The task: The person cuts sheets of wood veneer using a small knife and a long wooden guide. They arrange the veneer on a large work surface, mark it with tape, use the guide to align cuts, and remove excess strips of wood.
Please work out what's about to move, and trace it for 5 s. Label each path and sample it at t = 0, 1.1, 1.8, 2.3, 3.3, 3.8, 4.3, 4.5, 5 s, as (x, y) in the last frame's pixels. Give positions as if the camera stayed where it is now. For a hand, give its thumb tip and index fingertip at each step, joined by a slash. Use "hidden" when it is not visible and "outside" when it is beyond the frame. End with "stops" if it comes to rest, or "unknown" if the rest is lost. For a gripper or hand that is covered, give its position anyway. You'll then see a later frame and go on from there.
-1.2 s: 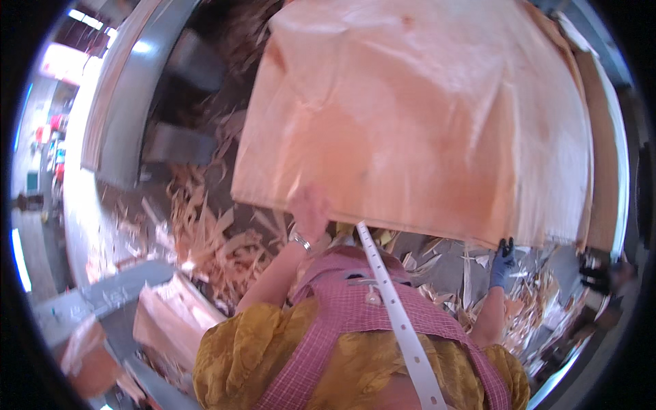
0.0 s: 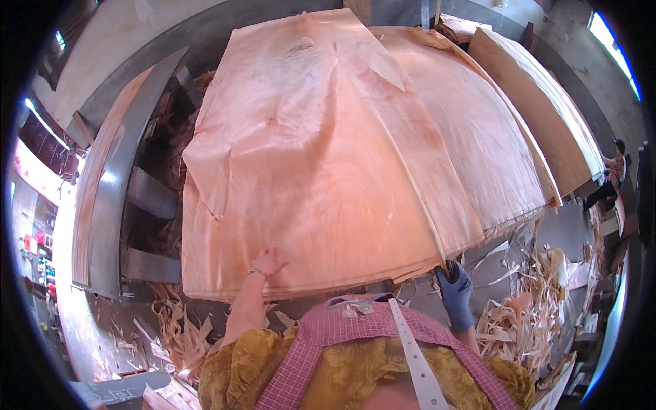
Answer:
long bamboo stick: (428, 228) (473, 215) (418, 254) (406, 283) (438, 197) (422, 235) (420, 229) (412, 199) (432, 206)
large pinkish wood veneer sheet: (313, 169) (321, 173) (329, 181) (321, 169) (310, 163) (336, 148) (319, 154) (316, 152) (333, 143)
left hand: (288, 264)/(275, 249) (282, 257)/(268, 242) (405, 202)/(388, 213) (380, 188)/(372, 196) (353, 196)/(350, 203) (349, 185)/(350, 187) (334, 208)/(331, 217) (332, 207)/(331, 213) (347, 198)/(345, 205)
right hand: (438, 271)/(445, 265) (503, 285)/(508, 275) (429, 302)/(438, 294) (410, 305)/(414, 302) (456, 242)/(462, 237) (423, 243)/(424, 250) (423, 245)/(425, 251) (427, 241)/(428, 243) (435, 227)/(438, 224)

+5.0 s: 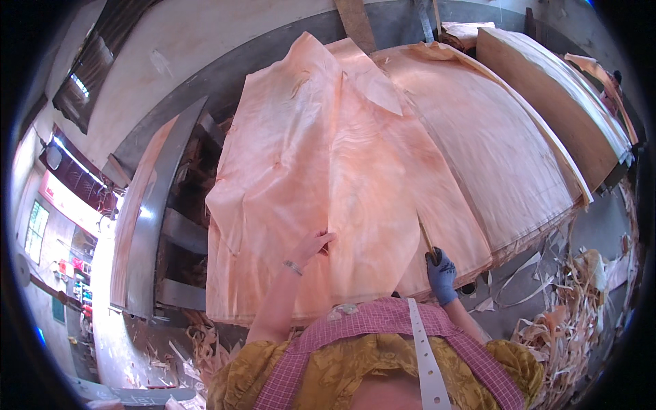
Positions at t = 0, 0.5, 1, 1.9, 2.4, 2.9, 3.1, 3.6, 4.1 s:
long bamboo stick: (424, 234) (431, 197) (441, 142) (433, 119) (337, 173) (318, 179) (317, 182) (322, 179) (322, 177)
large pinkish wood veneer sheet: (318, 184) (323, 181) (336, 171) (337, 174) (347, 189) (335, 195) (335, 194) (337, 196) (341, 193)
left hand: (333, 235)/(334, 241) (362, 236)/(357, 243) (373, 227)/(368, 236) (406, 233)/(393, 242) (360, 220)/(362, 231) (340, 263)/(343, 272) (341, 264)/(344, 273) (347, 263)/(350, 270) (347, 260)/(350, 267)
right hand: (429, 256)/(434, 251) (452, 240)/(455, 236) (481, 205)/(484, 203) (470, 169)/(471, 171) (434, 225)/(436, 221) (410, 198)/(419, 198) (413, 193)/(416, 196) (405, 192)/(416, 187) (414, 186)/(416, 186)

